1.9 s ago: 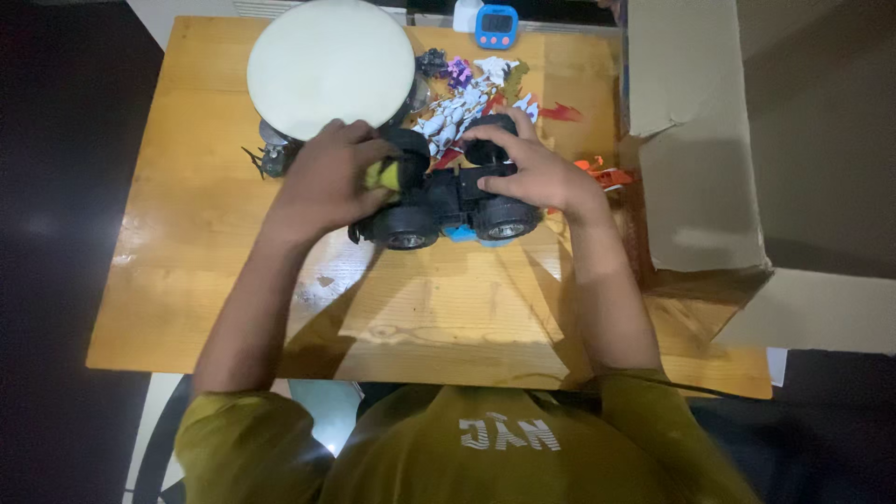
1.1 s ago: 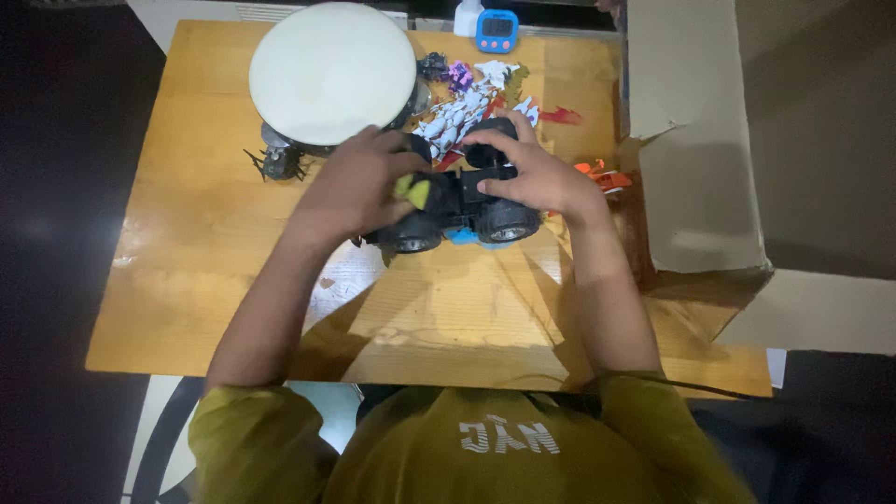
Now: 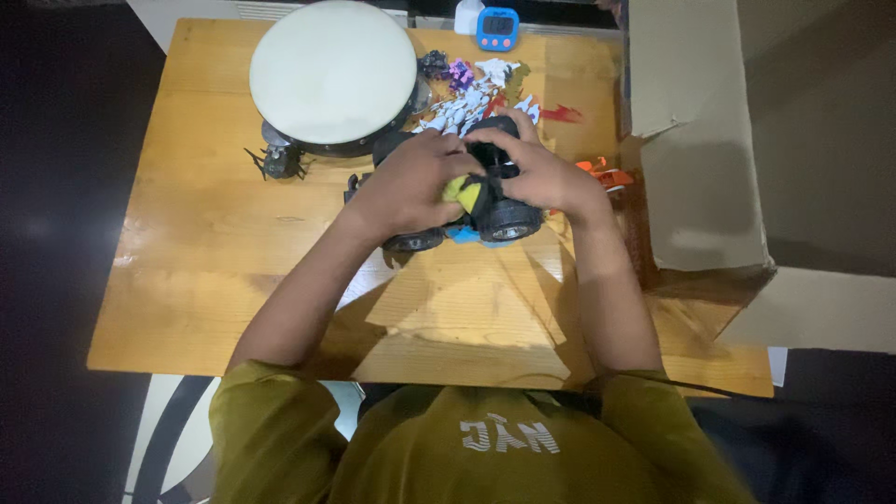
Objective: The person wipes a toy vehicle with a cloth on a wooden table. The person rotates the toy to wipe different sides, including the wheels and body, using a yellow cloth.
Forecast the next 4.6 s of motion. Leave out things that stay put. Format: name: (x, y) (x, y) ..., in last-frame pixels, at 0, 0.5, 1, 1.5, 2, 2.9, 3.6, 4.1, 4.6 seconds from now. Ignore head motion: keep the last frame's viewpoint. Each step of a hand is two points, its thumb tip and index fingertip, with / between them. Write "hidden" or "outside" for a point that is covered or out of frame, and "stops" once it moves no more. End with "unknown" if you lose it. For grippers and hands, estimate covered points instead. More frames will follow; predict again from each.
yellow and gray cloth: (468, 193) (421, 184) (398, 183) (448, 190) (473, 189) (421, 183) (453, 169) (408, 177) (390, 171)
left hand: (461, 209)/(479, 176) (409, 201)/(429, 163) (393, 203)/(411, 161) (443, 204)/(461, 162) (463, 204)/(484, 169) (412, 199)/(428, 162) (441, 188)/(460, 142) (402, 192)/(420, 156) (384, 196)/(398, 152)

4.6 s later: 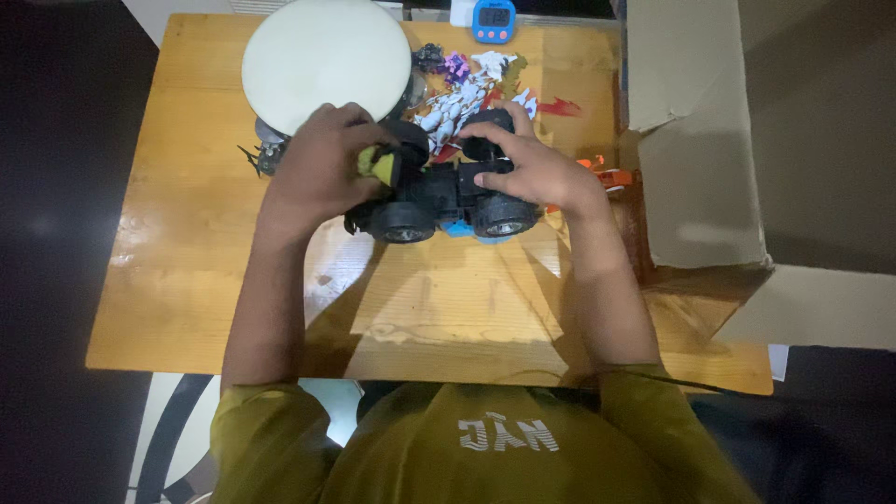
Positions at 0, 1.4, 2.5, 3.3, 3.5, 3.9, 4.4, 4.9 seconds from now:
yellow and gray cloth: (382, 165) (445, 176) (378, 175) (387, 179) (468, 187) (416, 165) (465, 172) (490, 147)
left hand: (377, 191)/(390, 146) (439, 197)/(456, 162) (371, 197)/(389, 160) (377, 204)/(397, 165) (462, 204)/(482, 172) (412, 190)/(427, 145) (456, 137)/(462, 76) (456, 230)/(447, 118)
right hand: (481, 185)/(466, 137) (480, 184)/(462, 135) (479, 183)/(463, 134) (481, 186)/(463, 136) (496, 186)/(468, 134) (484, 167)/(467, 133) (450, 196)/(445, 119) (469, 176)/(474, 122)

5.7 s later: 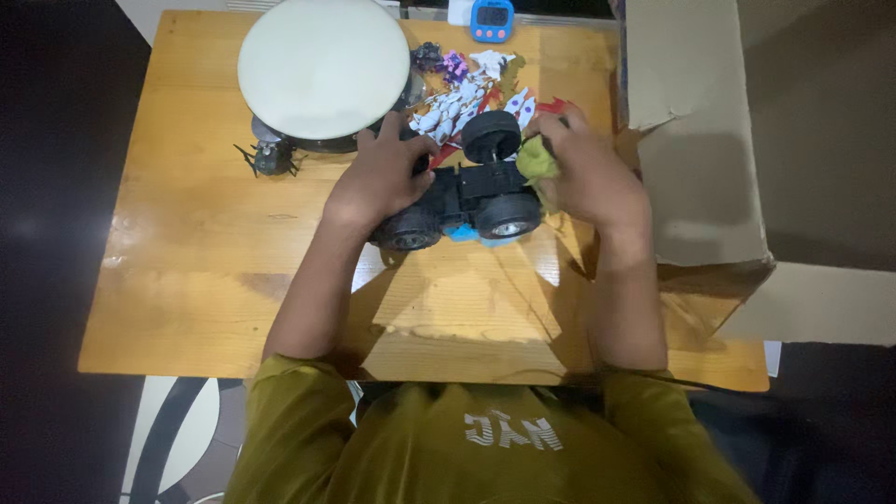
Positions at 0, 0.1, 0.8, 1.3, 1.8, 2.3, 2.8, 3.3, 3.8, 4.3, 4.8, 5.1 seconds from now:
black and blue toy monster truck: (448, 192) (445, 192) (441, 202) (443, 202) (444, 204) (442, 208) (443, 205) (442, 206) (440, 209) (447, 210) (439, 206) (447, 206)
yellow and gray cloth: (536, 158) (508, 167) (483, 186) (490, 199) (496, 207) (479, 192) (493, 195) (465, 203) (492, 186) (485, 194) (464, 195) (523, 161)
left hand: (430, 180)/(435, 156) (434, 179)/(436, 158) (439, 264)/(440, 158) (435, 259)/(445, 152) (431, 262)/(444, 162) (432, 262)/(443, 160) (430, 265)/(443, 164) (431, 266)/(446, 161) (427, 262)/(443, 156) (414, 275)/(418, 141) (417, 273)/(410, 142) (419, 273)/(411, 140)
right hand: (529, 180)/(517, 128) (515, 200)/(501, 150) (511, 203)/(478, 177) (495, 233)/(487, 177) (507, 221)/(478, 181) (504, 207)/(471, 169) (529, 219)/(490, 182) (468, 248)/(466, 201) (487, 219)/(480, 149) (483, 215)/(478, 184) (459, 222)/(466, 197) (512, 187)/(513, 160)

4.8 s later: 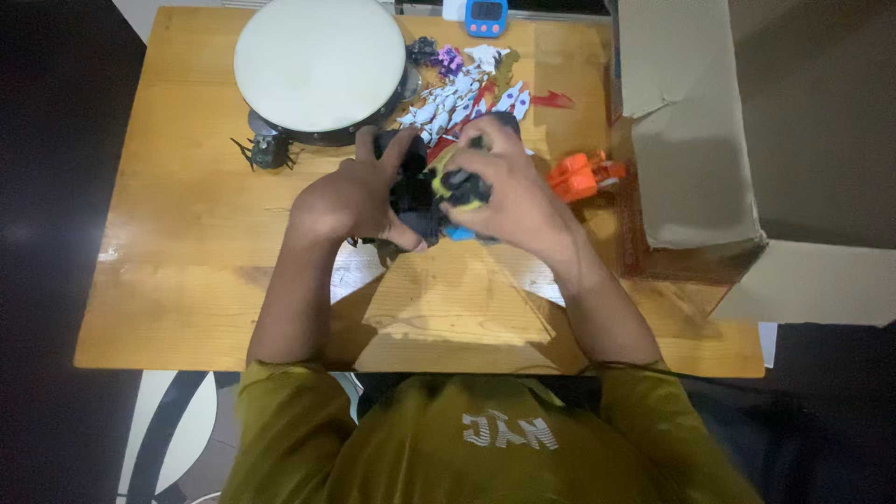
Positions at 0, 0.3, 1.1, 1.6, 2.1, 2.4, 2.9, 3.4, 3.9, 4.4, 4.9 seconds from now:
yellow and gray cloth: (461, 182) (518, 148) (500, 176) (454, 186) (464, 186) (464, 184) (456, 189) (504, 155) (506, 148) (484, 166) (525, 141)
left hand: (415, 261)/(407, 130) (417, 260)/(408, 129) (416, 261)/(410, 132) (416, 260)/(412, 130) (421, 261)/(413, 132) (422, 261)/(410, 130) (422, 260)/(410, 128) (434, 200)/(414, 88) outside outside (562, 490)/(631, 465)
right hand: (456, 209)/(463, 184) (508, 174)/(508, 147) (490, 202)/(490, 152) (461, 213)/(449, 169) (465, 212)/(462, 172) (475, 208)/(466, 171) (474, 210)/(459, 175) (493, 192)/(486, 145) (495, 181)/(492, 132) (489, 193)/(482, 150) (508, 174)/(510, 127)

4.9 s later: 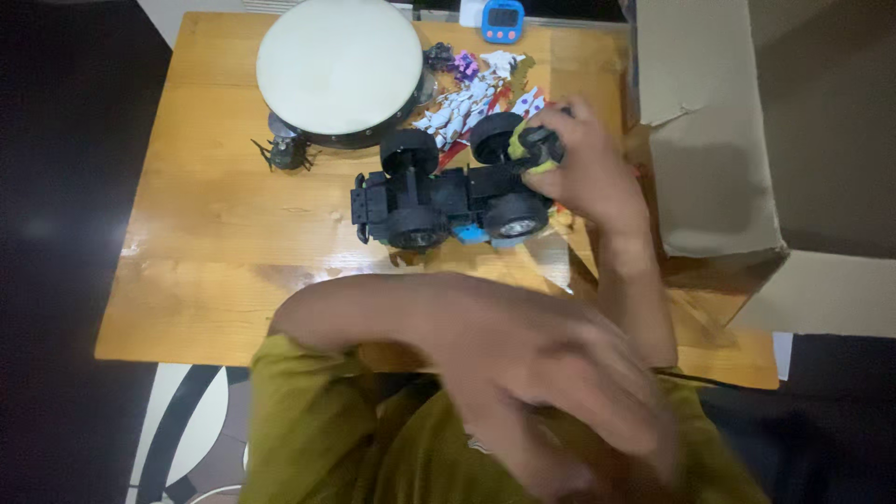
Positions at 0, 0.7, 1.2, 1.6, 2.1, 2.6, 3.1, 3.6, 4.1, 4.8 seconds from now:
yellow and gray cloth: (536, 146) (483, 176) (470, 187) (470, 187) (461, 196) (477, 190) (502, 172) (526, 156) (541, 150) (472, 195)
left hand: (570, 490)/(639, 467) (426, 265)/(440, 144) (434, 264)/(441, 161) (435, 265)/(440, 156) (436, 264)/(443, 157) (439, 265)/(444, 161) (437, 264)/(445, 163) stops
right hand: (519, 178)/(521, 132) (490, 196)/(483, 154) (480, 211)/(472, 170) (473, 209)/(468, 168) (472, 220)/(461, 183) (483, 214)/(476, 180) (491, 201)/(489, 155) (515, 184)/(513, 134) (524, 173)/(525, 128) (484, 217)/(472, 175)

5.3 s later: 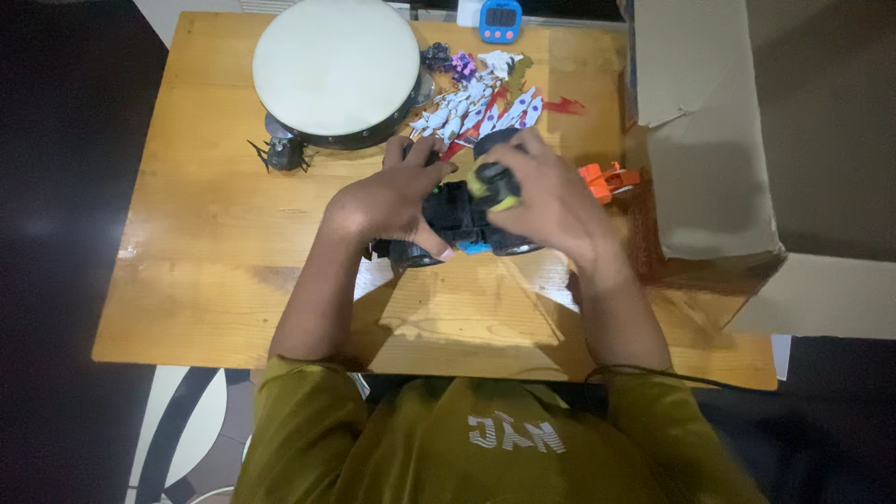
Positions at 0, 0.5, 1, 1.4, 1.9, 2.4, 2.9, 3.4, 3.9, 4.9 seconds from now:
yellow and gray cloth: (493, 186) (482, 193) (489, 183) (502, 177) (471, 201) (472, 204) (452, 220) (453, 215) (470, 206) (502, 175)
right hand: (493, 218)/(486, 174) (489, 223)/(482, 174) (494, 209)/(481, 168) (503, 198)/(494, 152) (482, 226)/(470, 187) (484, 226)/(473, 196) (468, 237)/(452, 190) (462, 229)/(454, 192) (484, 224)/(468, 187) (497, 210)/(488, 165)

